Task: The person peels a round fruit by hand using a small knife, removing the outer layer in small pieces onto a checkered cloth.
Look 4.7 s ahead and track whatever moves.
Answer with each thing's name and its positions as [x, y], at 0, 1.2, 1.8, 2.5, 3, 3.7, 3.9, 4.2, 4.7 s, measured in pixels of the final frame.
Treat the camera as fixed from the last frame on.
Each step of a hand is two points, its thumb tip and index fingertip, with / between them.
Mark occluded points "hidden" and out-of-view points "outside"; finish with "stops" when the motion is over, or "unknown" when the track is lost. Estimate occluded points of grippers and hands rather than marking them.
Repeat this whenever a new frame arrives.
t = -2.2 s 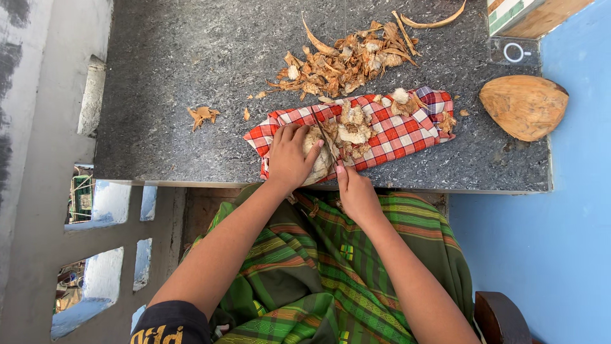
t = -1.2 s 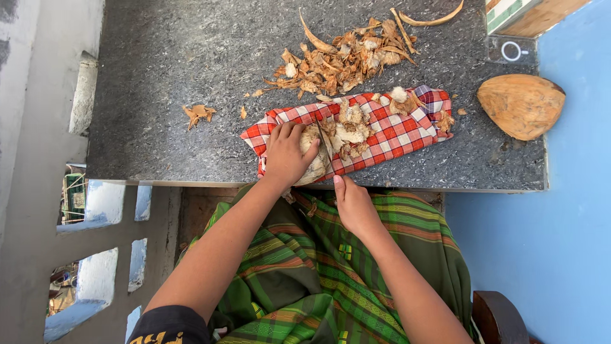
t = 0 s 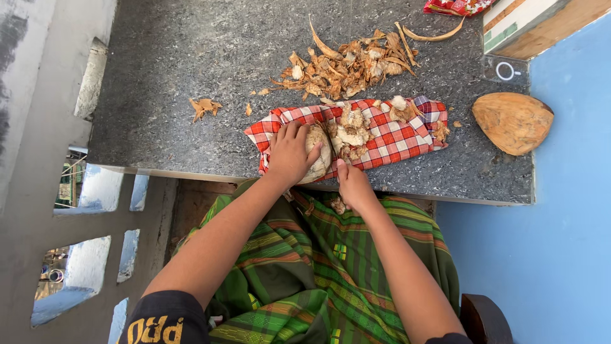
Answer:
small dark knife: [330, 145] [329, 150] [328, 144] [330, 147] [323, 150] [318, 127] [331, 148] [324, 151] [320, 130]
right hand: [340, 161]/[340, 184] [335, 173]/[336, 186] [333, 152]/[334, 170] [333, 156]/[336, 174] [332, 172]/[334, 185] [327, 146]/[332, 164] [335, 161]/[338, 179] [333, 176]/[334, 189] [331, 149]/[339, 174]

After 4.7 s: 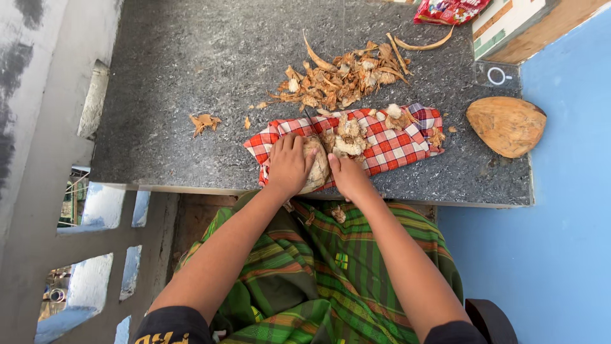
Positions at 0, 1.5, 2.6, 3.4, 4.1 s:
small dark knife: [320, 140] [328, 149] [332, 153] [324, 148] [334, 157]
left hand: [316, 150]/[304, 140] [312, 153]/[300, 144] [323, 186]/[310, 132] [325, 176]/[308, 133] [322, 187]/[310, 135]
right hand: [331, 157]/[339, 182] [334, 155]/[337, 177] [341, 162]/[345, 186] [336, 174]/[337, 180] [337, 169]/[337, 189]

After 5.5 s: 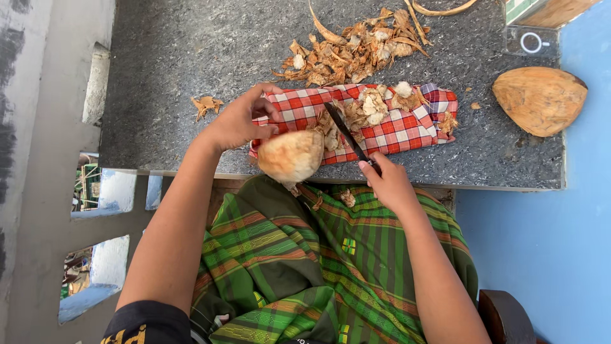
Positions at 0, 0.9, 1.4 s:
pale partly husked coconut: [290, 157] [287, 142] [280, 138]
small dark knife: [348, 136] [328, 141] [338, 133]
left hand: [275, 135]/[281, 95] [279, 131]/[283, 131] [258, 123]/[278, 123]
right hand: [359, 164]/[364, 168] [339, 165]/[342, 168] [353, 152]/[362, 156]

